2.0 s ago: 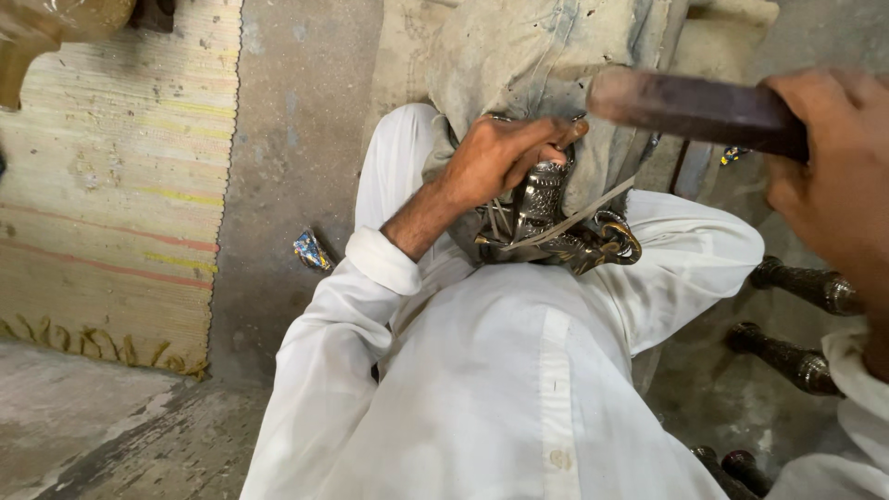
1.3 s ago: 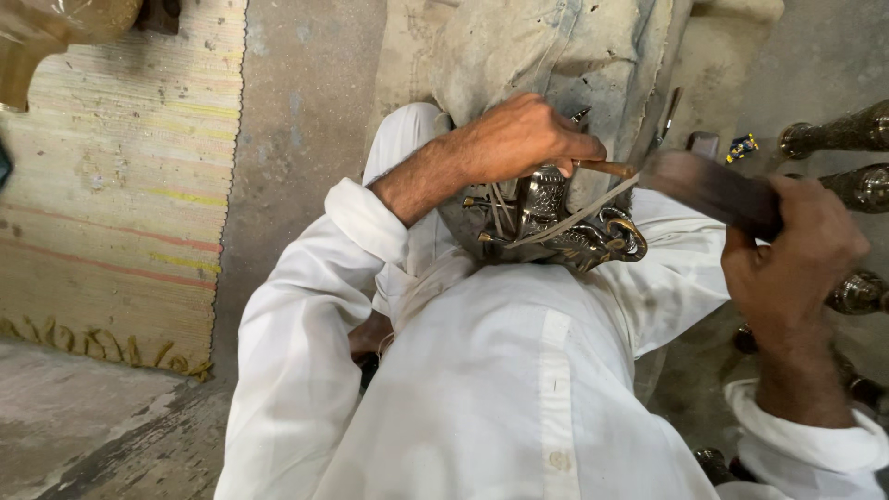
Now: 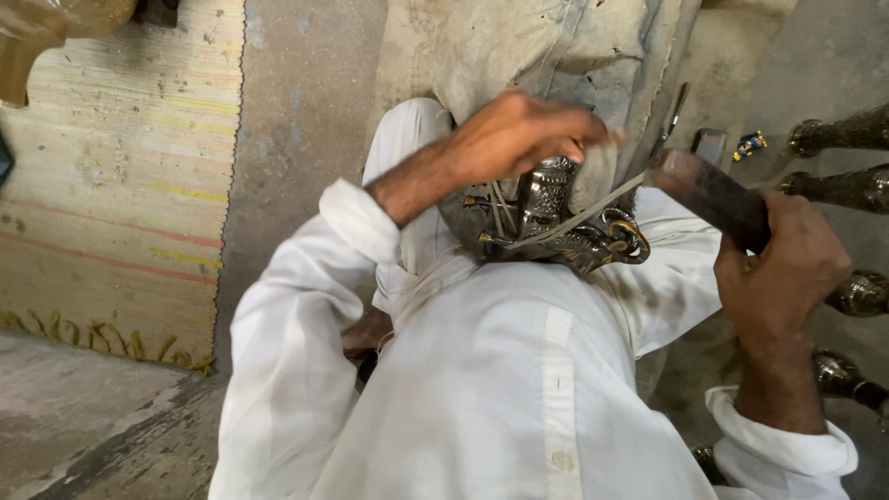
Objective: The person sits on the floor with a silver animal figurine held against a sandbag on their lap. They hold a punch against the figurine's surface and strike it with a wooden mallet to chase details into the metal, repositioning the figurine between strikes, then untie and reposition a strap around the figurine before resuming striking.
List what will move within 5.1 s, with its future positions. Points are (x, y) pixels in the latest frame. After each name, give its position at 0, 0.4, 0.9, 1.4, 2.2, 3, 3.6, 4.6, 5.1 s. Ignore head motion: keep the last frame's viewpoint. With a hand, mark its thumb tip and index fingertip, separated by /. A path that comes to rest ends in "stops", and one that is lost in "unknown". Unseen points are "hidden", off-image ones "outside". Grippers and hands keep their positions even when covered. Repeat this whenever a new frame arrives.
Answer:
dark wooden mallet: (725, 203) (719, 133) (709, 93) (737, 144) (736, 193) (671, 107) (738, 121) (781, 158) (746, 132)
wooden-handled metal punch: (589, 142) (527, 119) (571, 123) (588, 142) (593, 162) (588, 139) (584, 121) (606, 138) (598, 136)
left hand: (584, 151)/(603, 139) (547, 144)/(532, 124) (570, 146)/(575, 110) (580, 162)/(593, 136) (578, 159)/(597, 148) (559, 146)/(548, 132) (576, 151)/(582, 116) (585, 148)/(606, 124) (587, 155)/(597, 127)
right hand: (740, 232)/(758, 216) (748, 157)/(750, 114) (765, 129)/(764, 79) (779, 188)/(785, 146) (780, 221)/(781, 190) (762, 149)/(750, 86) (793, 163)/(797, 123) (755, 189)/(782, 160) (770, 162)/(794, 138)

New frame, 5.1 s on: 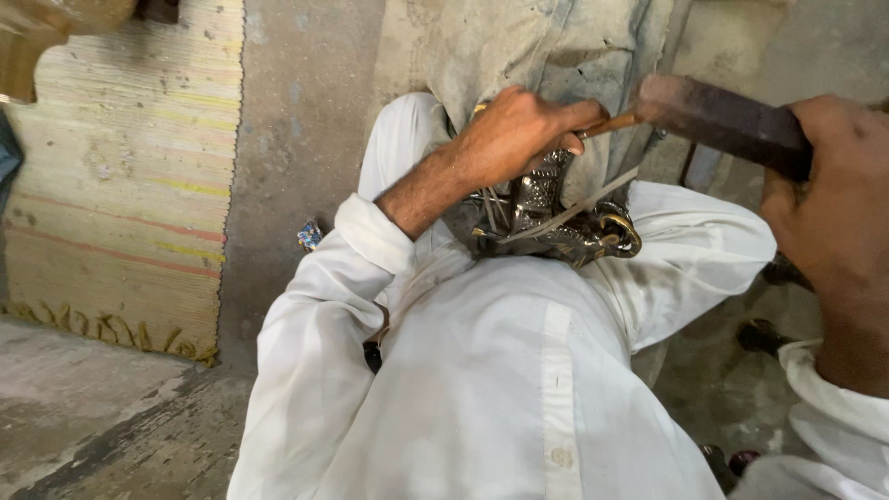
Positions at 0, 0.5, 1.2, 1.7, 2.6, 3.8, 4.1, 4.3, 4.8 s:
dark wooden mallet: (743, 126) (784, 71) (725, 54) (717, 70) (771, 120) (697, 49) (680, 39) (723, 27) (724, 86)
wooden-handled metal punch: (594, 131) (557, 111) (521, 108) (574, 113) (601, 110) (530, 97) (558, 105) (571, 95) (593, 110)
left hand: (584, 150)/(594, 121) (564, 138)/(556, 106) (551, 128)/(524, 116) (576, 134)/(567, 110) (587, 141)/(597, 99) (551, 125)/(526, 108) (561, 128)/(545, 103) (576, 123)/(564, 89) (589, 141)/(589, 101)
right hand: (768, 156)/(792, 132) (785, 129)/(801, 106) (768, 77)/(766, 49) (779, 90)/(782, 70) (726, 144)/(766, 130) (735, 54)/(741, 36) (746, 69)/(739, 9) (774, 68)/(765, 17) (762, 128)/(779, 92)

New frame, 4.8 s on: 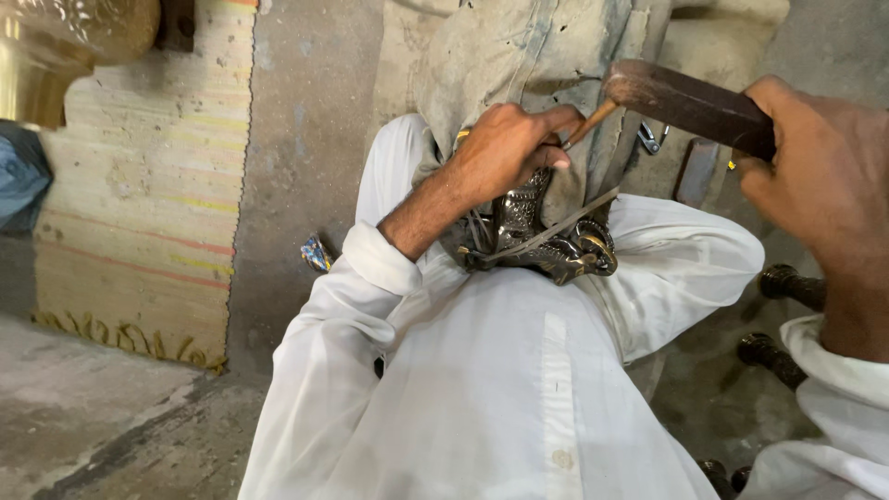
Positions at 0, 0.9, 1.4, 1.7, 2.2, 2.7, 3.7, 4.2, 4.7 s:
dark wooden mallet: (706, 111) (687, 158) (716, 157) (694, 135) (709, 90) (707, 56) (727, 140) (677, 168) (726, 149)
wooden-handled metal punch: (579, 133) (587, 132) (592, 136) (582, 133) (541, 118) (571, 113) (594, 136) stops
left hand: (577, 163)/(576, 125) (580, 161)/(581, 118) (577, 164)/(588, 125) (570, 160)/(574, 128) (549, 144)/(529, 116) (570, 141)/(567, 102) (580, 160)/(590, 122) (582, 158)/(597, 125) (575, 160)/(602, 121)
right hand: (744, 151)/(758, 118) (661, 200)/(682, 179) (701, 182)/(734, 166) (698, 175)/(721, 150) (708, 105)/(731, 93) (745, 101)/(750, 66) (705, 169)/(733, 137) (649, 196)/(672, 175) (690, 184)/(721, 153)

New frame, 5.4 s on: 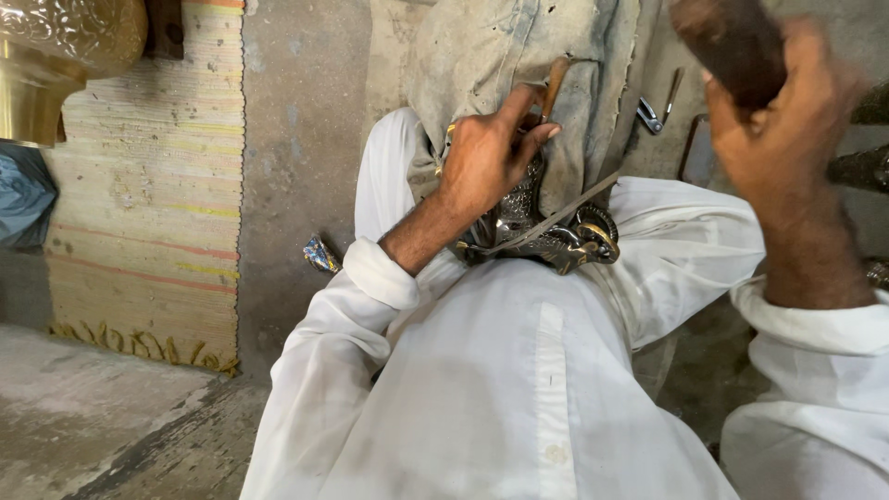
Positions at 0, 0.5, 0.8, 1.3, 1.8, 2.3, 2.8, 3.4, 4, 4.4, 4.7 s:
dark wooden mallet: (743, 56) (769, 35) (724, 74) (790, 69) (713, 147) (690, 171) (747, 162) (683, 167) (733, 147) (681, 169) (702, 149)
wooden-handled metal punch: (549, 100) (577, 98) (580, 102) (590, 112) (599, 127) (602, 133) (601, 134) (592, 116) (599, 135) (595, 120) (598, 125)
left hand: (554, 128)/(536, 99) (571, 126)/(571, 85) (574, 133)/(574, 85) (580, 138)/(596, 90) (579, 152)/(594, 123) (582, 157)/(594, 132) (577, 156)/(591, 134) (576, 144)/(587, 105) (574, 162)/(595, 127) (579, 144)/(591, 116) (583, 147)/(584, 129)
right hand: (710, 85)/(737, 57) (734, 84)/(767, 44) (737, 110)/(769, 73) (719, 127)/(757, 99) (695, 180)/(726, 142) (642, 186)/(670, 163) (675, 186)/(707, 151) (660, 194)/(688, 170) (682, 181)/(721, 157) (654, 201)/(675, 175) (667, 186)/(695, 161)

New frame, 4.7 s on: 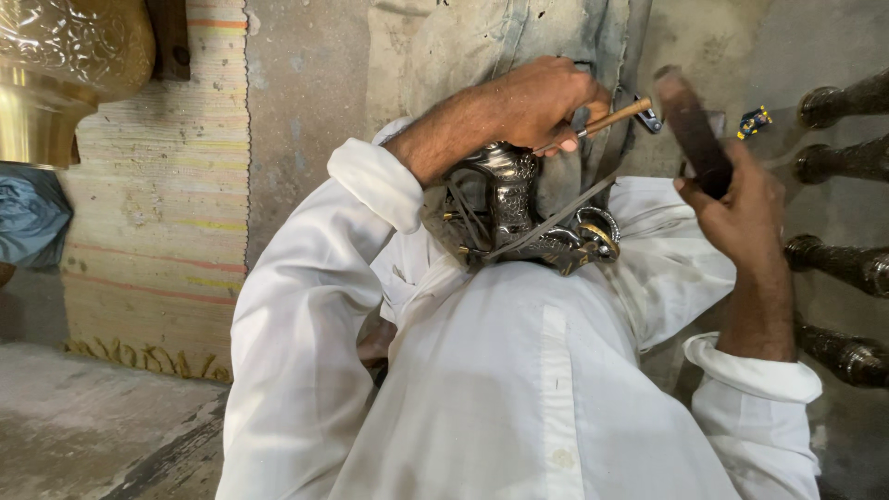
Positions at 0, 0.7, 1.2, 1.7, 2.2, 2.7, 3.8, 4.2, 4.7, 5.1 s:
dark wooden mallet: (702, 146) (702, 125) (700, 117) (702, 159) hidden hidden hidden hidden hidden hidden
wooden-handled metal punch: (594, 126) (588, 112) (582, 113) (460, 119) (528, 142) (600, 166) (606, 171) (609, 176) (611, 165) (598, 161)
silver animal figurine: (514, 200) (514, 200) (514, 200) (514, 200) (514, 200) (530, 196) (536, 201) stops
left hand: (580, 148)/(581, 130) (568, 144)/(577, 112) (569, 143)/(574, 107) (486, 149)/(473, 116) (575, 233)/(600, 192) (496, 157)/(489, 134) (509, 163)/(495, 153) stops
right hand: (668, 184)/(696, 157) (692, 169)/(716, 126) (691, 146)/(712, 109) (656, 179)/(672, 160) (582, 231)/(584, 221) (555, 179)/(572, 141) (557, 157)/(563, 148) (557, 161)/(561, 155) (561, 159)/(568, 148) (550, 159)/(552, 147)

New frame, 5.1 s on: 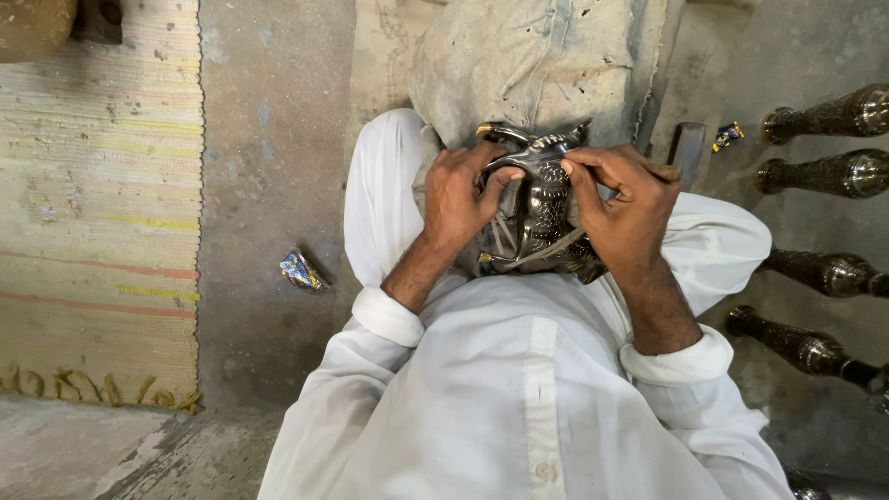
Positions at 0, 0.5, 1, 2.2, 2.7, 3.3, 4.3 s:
wooden-handled metal punch: (621, 168) (626, 158) (626, 145) (634, 145) (631, 140) stops
right hand: (569, 163)/(573, 151) (570, 162)/(575, 153) (576, 154)/(583, 146) stops

